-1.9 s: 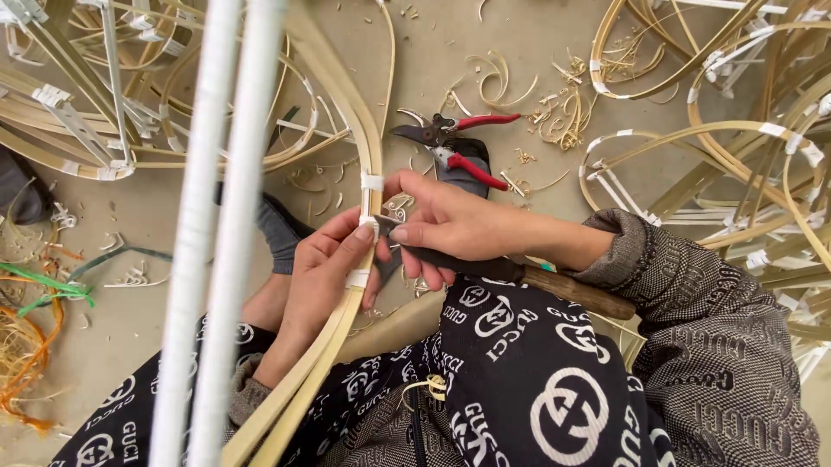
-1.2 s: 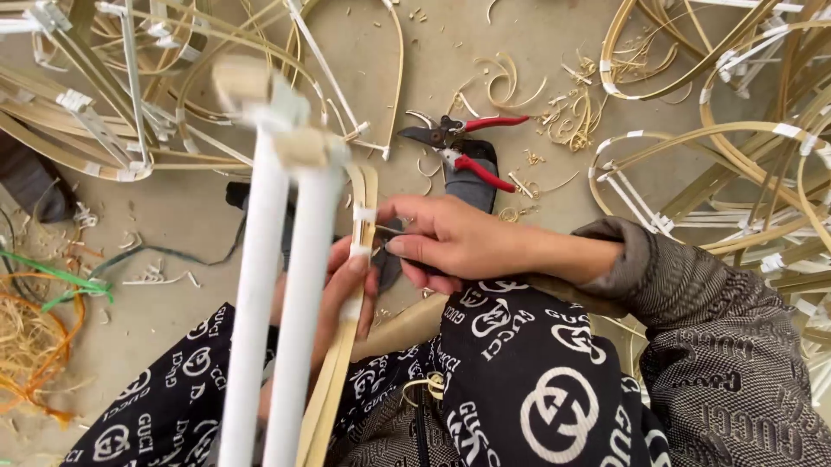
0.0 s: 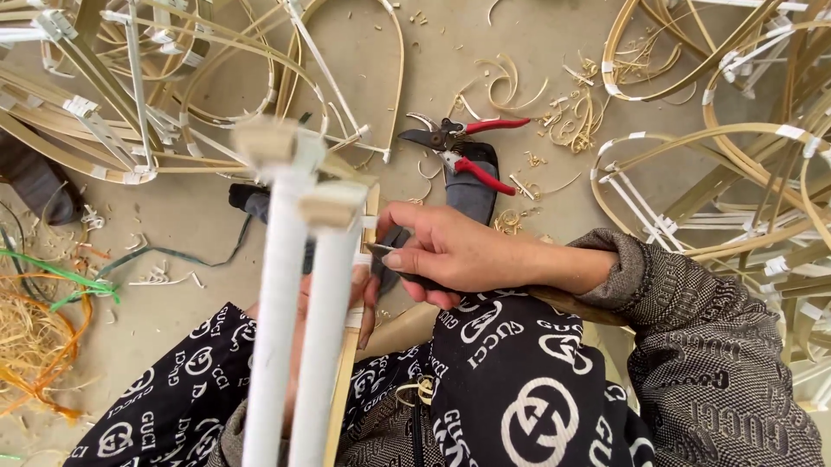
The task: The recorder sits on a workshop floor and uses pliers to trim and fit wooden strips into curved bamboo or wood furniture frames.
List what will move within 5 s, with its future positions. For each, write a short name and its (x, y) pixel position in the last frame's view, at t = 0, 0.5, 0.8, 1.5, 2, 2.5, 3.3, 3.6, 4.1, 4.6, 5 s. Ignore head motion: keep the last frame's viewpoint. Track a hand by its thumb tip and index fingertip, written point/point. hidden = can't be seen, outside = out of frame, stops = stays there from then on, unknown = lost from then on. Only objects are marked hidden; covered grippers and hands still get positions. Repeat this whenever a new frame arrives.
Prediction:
U-shaped bamboo frame with white crossbars: (353, 266) (361, 265) (370, 246) (351, 213) (355, 231) (369, 242) (392, 236) (385, 232) (387, 225) (390, 238) (378, 215)
wooden-handled knife: (500, 288) (503, 289) (420, 241) (453, 241) (477, 241) (498, 260) (514, 293) (528, 291) (519, 286) (530, 304) (525, 284)
left hand: (362, 272)/(374, 288) (365, 280)/(377, 301) (366, 253)/(387, 237) (347, 236)/(374, 201) (359, 258)/(368, 215) (360, 231)/(379, 230) (365, 249)/(380, 229) (363, 279)/(373, 260) (367, 222)/(387, 224) (353, 271)/(369, 270) (377, 243)/(405, 233)
right hand: (390, 259)/(370, 245) (399, 258)/(366, 236) (411, 265)/(388, 198) (378, 188)/(346, 136) (405, 191)/(378, 164) (404, 208)/(388, 193) (407, 248)/(382, 227) (411, 240)/(390, 214) (398, 241)/(372, 209) (406, 250)/(376, 228) (416, 234)/(417, 247)

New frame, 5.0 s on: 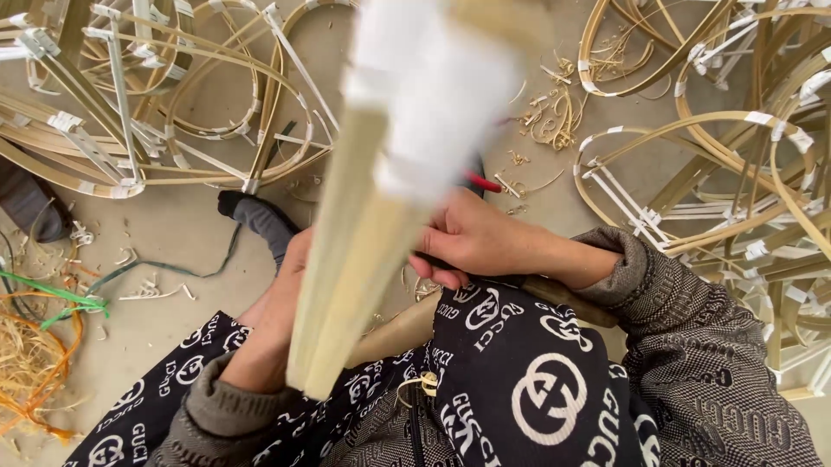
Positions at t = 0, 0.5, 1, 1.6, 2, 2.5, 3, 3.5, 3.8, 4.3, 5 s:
U-shaped bamboo frame with white crossbars: (366, 221) (387, 296) (359, 205) (399, 299) (415, 305) (437, 338) (354, 259) (393, 333) (372, 353) (335, 342) (354, 256)
wooden-handled knife: (513, 282) (393, 269) (498, 279) (436, 214) (416, 261) (425, 268) (510, 282) (520, 294) (516, 300) (522, 295) (478, 215)
left hand: (366, 248)/(394, 237) (336, 285)/(363, 276) (352, 263)/(365, 249) (340, 282)/(363, 286) (354, 274)/(379, 266) (334, 318)/(359, 308) (349, 293)/(365, 270) (348, 296)/(374, 283) (335, 329)/(361, 313) (326, 367)/(344, 340) (358, 247)/(380, 237)
right hand: (405, 238)/(406, 251) (428, 224)/(413, 212) (390, 242)/(368, 199) (419, 247)/(403, 206) (394, 256)/(372, 213) (395, 257)/(388, 242) (408, 237)/(381, 207) (407, 256)/(386, 226) (407, 263)/(375, 246) (412, 255)/(383, 241) (408, 172)/(385, 129)

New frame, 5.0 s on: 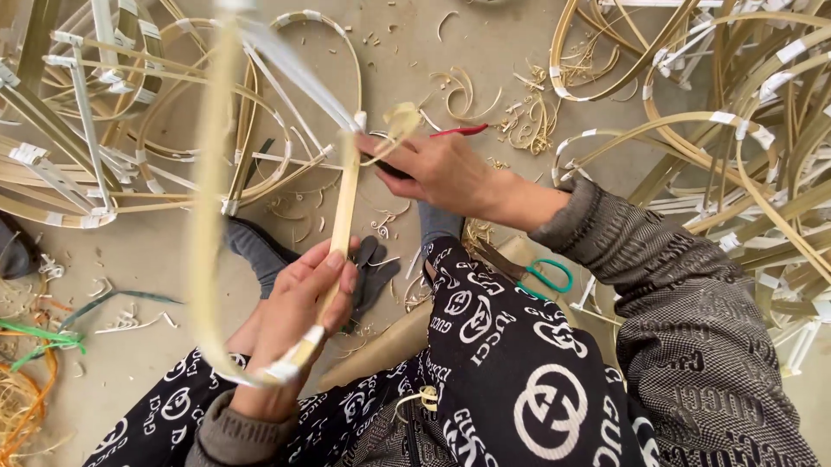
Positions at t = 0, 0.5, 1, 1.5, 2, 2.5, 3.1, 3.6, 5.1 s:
U-shaped bamboo frame with white crossbars: (331, 266) (320, 260) (379, 299) (345, 334) (340, 339) (346, 336) (361, 336) (361, 330) (312, 121)
wooden-handled knife: (454, 221) (507, 146) (471, 174) stops
red-handled pruning shears: (448, 134) (448, 134) (448, 134) (391, 161) (412, 157) (416, 148) (378, 224) (393, 220) (413, 183)
left hand: (335, 257)/(357, 245) (325, 242)/(342, 223) (341, 277)/(357, 259) (334, 239)/(340, 211) (322, 246)/(323, 213) (321, 241)/(322, 213) (329, 244)/(327, 213) (340, 241)/(344, 218) (309, 167)/(286, 124)
right hand: (383, 179)/(357, 137) (482, 122)/(511, 76) (394, 180)/(363, 176) (394, 174)/(387, 137) (441, 186)/(428, 141) (407, 192)/(393, 137) (409, 243)/(367, 186) (402, 230)/(392, 202) (404, 130)/(400, 62)

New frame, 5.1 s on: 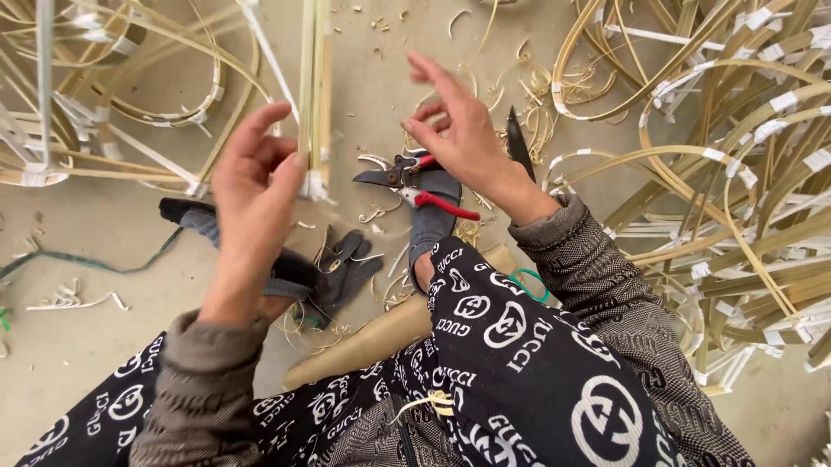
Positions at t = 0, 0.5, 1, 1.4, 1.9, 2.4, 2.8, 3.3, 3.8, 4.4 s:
U-shaped bamboo frame with white crossbars: (312, 104) (297, 260) (301, 302) (238, 310) (298, 307) (331, 326) (275, 253) (334, 298) (354, 331) (287, 235)
red-handled pruning shears: (412, 182) (412, 182) (412, 182) (395, 178) (406, 176) (477, 106) (427, 146) (405, 161) (500, 137) (392, 162)
left hand: (303, 153)/(283, 103) (234, 184)/(253, 125) (270, 114)/(269, 73) (268, 130)/(279, 118) (293, 198)/(307, 171) (301, 216)/(310, 188) (152, 182)/(126, 136) (369, 227)/(366, 169) (331, 224)/(339, 196) (249, 171)/(253, 138)
right hand: (407, 126)/(413, 53) (349, 110)/(359, 99) (337, 248)/(358, 249) (385, 207)/(377, 165) (423, 208)/(415, 153) (435, 141)/(435, 90) (412, 201)/(392, 146) (378, 205)/(373, 171) (456, 166)/(464, 120) (390, 202)/(395, 130)

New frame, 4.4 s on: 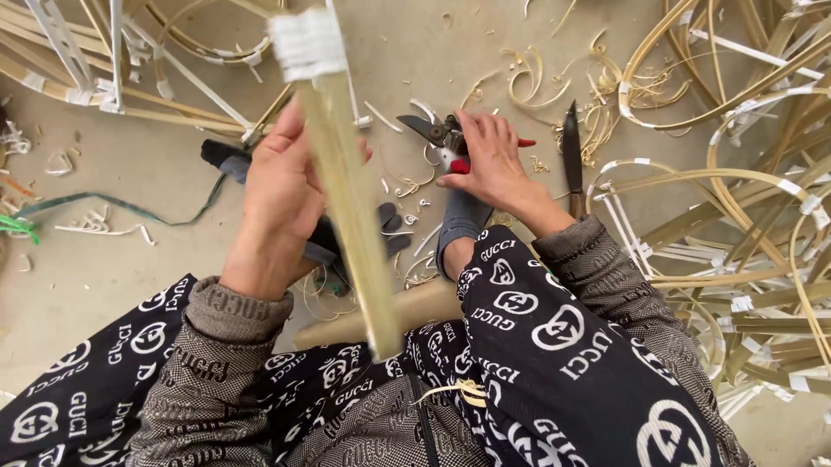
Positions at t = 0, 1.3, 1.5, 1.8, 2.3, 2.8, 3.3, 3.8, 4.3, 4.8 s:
U-shaped bamboo frame with white crossbars: (344, 195) (400, 266) (448, 319) (324, 132) (420, 171) (413, 183) (399, 188) (386, 190) (386, 186) (375, 176)
wooden-handled knife: (575, 184) (575, 184) (575, 184) (578, 182) (594, 215) (622, 246) (641, 213) (662, 234) (634, 241) (670, 191)
red-handled pruning shears: (454, 140) (496, 136) stops
left hand: (321, 123)/(330, 90) (353, 109)/(362, 106) (380, 210)/(397, 206) (355, 162)/(377, 152) (387, 166)/(395, 134) (389, 166)/(396, 131) (386, 169)/(399, 137) (372, 185)/(379, 152) (370, 178)/(400, 170) (365, 184)/(377, 156)
right hand: (441, 181)/(460, 108) (456, 160)/(424, 155) (480, 141)/(457, 144) (564, 129)/(583, 117) (535, 143)/(527, 87) (440, 187)/(417, 138) (451, 148)/(435, 149) (444, 177)/(423, 154) (458, 140)/(440, 120) (508, 75)/(501, 54)

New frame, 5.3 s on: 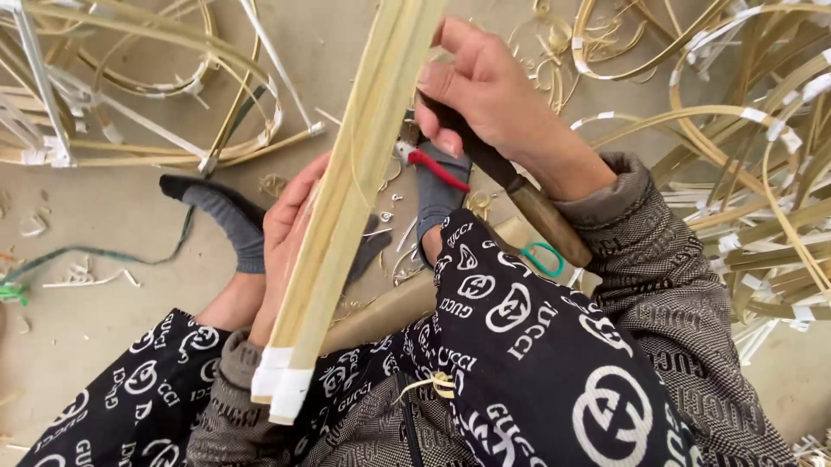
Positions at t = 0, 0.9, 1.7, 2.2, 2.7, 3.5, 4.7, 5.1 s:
U-shaped bamboo frame with white crossbars: (348, 195) (368, 143) (374, 163) (330, 181) (361, 205) (335, 191) (395, 205) (373, 204)
wooden-handled knife: (506, 179) (479, 213) (464, 187) (472, 237) (477, 241) (513, 188) (468, 235) (466, 235)
left hand: (321, 193)/(337, 161) (264, 167)/(273, 128) (302, 181)/(298, 141) (338, 223)/(346, 191) (332, 214)/(344, 183) (331, 231)/(348, 202) (334, 216)/(354, 186) (333, 219)/(358, 188)
right hand: (407, 92)/(391, 78) (403, 138)/(394, 70) (369, 107)/(352, 101) (381, 181)/(358, 141) (372, 189)/(363, 198) (418, 101)/(400, 90) (372, 184)/(352, 154) (386, 181)/(377, 199)

